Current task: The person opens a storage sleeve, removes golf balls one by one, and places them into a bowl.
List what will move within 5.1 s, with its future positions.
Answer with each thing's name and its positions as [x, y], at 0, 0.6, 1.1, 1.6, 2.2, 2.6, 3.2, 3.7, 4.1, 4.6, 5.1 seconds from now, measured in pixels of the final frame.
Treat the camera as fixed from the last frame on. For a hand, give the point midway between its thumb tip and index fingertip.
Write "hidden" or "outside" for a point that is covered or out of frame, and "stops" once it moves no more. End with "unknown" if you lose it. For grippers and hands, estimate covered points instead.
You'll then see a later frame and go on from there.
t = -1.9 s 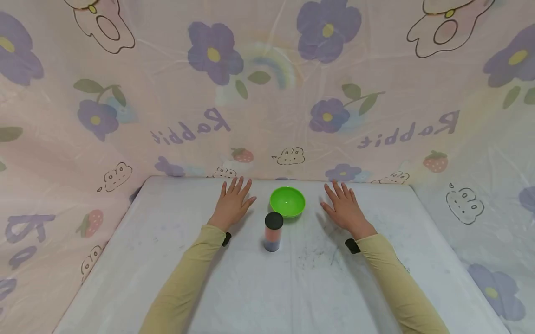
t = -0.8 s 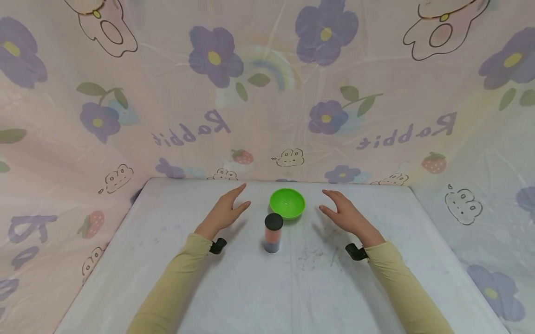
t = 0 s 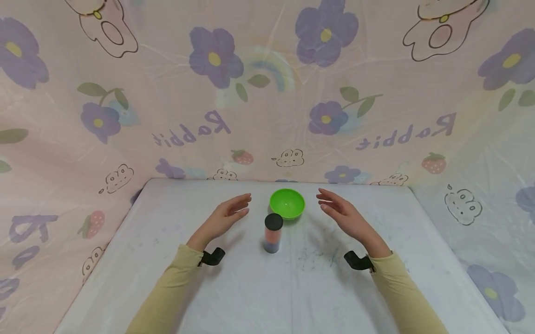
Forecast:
black round lid: [274, 222] [274, 222] [274, 222] [274, 221] [276, 221] [283, 220] [291, 222] [293, 221] [292, 221] [295, 219] [303, 217]
orange golf ball: [273, 232] [273, 232] [273, 232] [273, 231] [274, 231] [278, 227] [283, 228] stops
blue golf ball: [272, 247] [272, 247] [272, 247] [272, 248] [270, 250] [264, 249] [263, 252] stops
left hand: [251, 204] [259, 216] [267, 227] [277, 236] [277, 235] [278, 233] [282, 237] stops
right hand: [323, 199] [316, 201] [308, 205] [302, 209] [300, 210] [295, 216] [291, 223] [293, 225] [293, 222] [298, 218] [306, 213]

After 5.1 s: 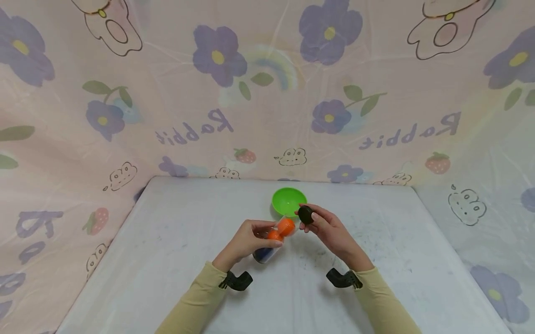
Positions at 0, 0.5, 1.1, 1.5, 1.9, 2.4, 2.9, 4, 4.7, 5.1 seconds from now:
clear plastic storage tube: [274, 239] [269, 237] [265, 233] [264, 232] [264, 232] [263, 232] [263, 232] [266, 219] [267, 211] [267, 207]
black round lid: [305, 215] [316, 214] [312, 224] [301, 234] [294, 239] [287, 242] stops
orange golf ball: [286, 227] [281, 225] [275, 221] [274, 219] [274, 219] [273, 218] [273, 218] [280, 212] [281, 209] [281, 206]
orange golf ball: [274, 238] [269, 236] [265, 231] [264, 231] [264, 230] [263, 229] [263, 229] [267, 219] [267, 211] [266, 207]
blue golf ball: [263, 253] [260, 251] [255, 247] [255, 246] [255, 246] [254, 245] [254, 245] [254, 230] hidden hidden
left hand: [283, 236] [276, 234] [272, 229] [270, 228] [270, 227] [270, 226] [270, 226] [276, 218] [277, 213] [276, 210]
right hand: [308, 212] [318, 211] [315, 225] [300, 234] [293, 240] [286, 243] [284, 244] [299, 213] [292, 208] [291, 206]

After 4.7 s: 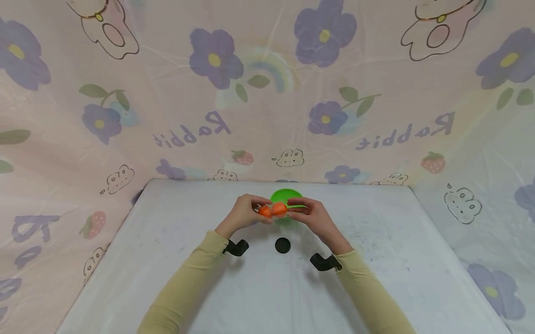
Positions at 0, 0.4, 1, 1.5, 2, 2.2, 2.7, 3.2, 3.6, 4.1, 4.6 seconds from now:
clear plastic storage tube: [265, 212] [265, 208] stops
orange golf ball: [279, 210] [279, 207] [279, 206] [279, 205] [280, 204] [280, 204] [282, 206] [285, 205] [284, 205] [289, 204] [291, 202]
orange golf ball: [265, 212] [264, 208] [265, 204] [266, 201] [267, 200] [267, 201] [268, 205] [269, 204] [268, 203] [275, 204] [271, 205]
left hand: [275, 214] [274, 211] [274, 208] [273, 207] [273, 206] [273, 206] [275, 209] [265, 207] stops

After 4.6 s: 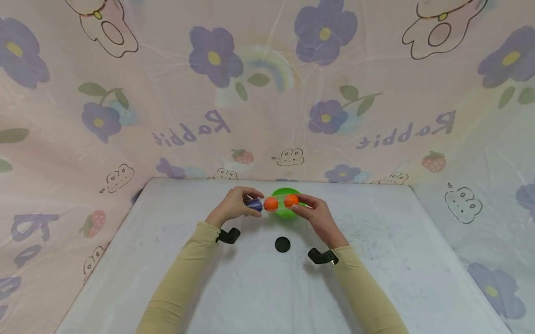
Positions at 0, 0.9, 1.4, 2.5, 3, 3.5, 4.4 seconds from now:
orange golf ball: [291, 201] [298, 192] [286, 203] [282, 213] stops
orange golf ball: [271, 204] [261, 202] [259, 199] [261, 199] [260, 199] [260, 201] [263, 204]
right hand: [294, 202] [300, 192] [289, 203] [284, 208] [287, 204] [296, 199] [300, 200]

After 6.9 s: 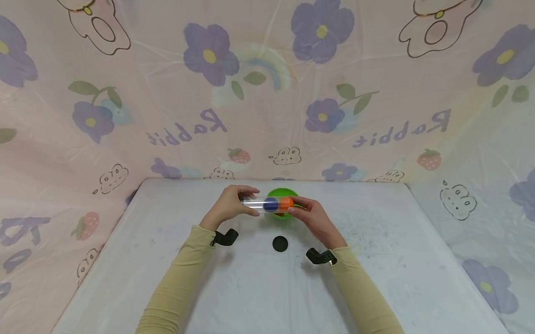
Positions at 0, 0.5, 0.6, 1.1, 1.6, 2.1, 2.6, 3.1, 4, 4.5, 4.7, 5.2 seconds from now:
blue golf ball: [271, 205] [269, 207] [266, 207] [249, 212] [246, 214] [245, 214] [245, 214] [245, 214] [245, 215] [247, 214] stops
left hand: [261, 205] [262, 210] [261, 210] [259, 212] [256, 213] [255, 213] [255, 213] [255, 213] [254, 213] [257, 213] stops

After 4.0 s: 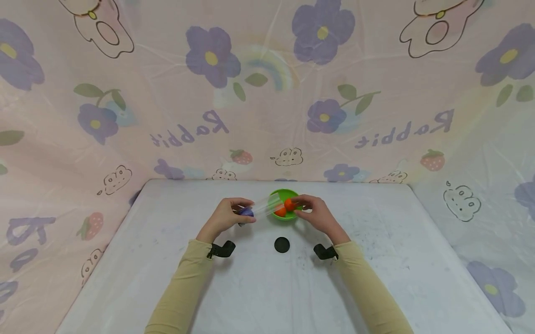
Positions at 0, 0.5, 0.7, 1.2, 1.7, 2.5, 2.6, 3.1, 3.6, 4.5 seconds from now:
blue golf ball: [247, 215] [248, 215] [250, 215] [250, 213] [252, 213] [253, 210] [253, 210] [254, 207] [276, 209] [294, 205]

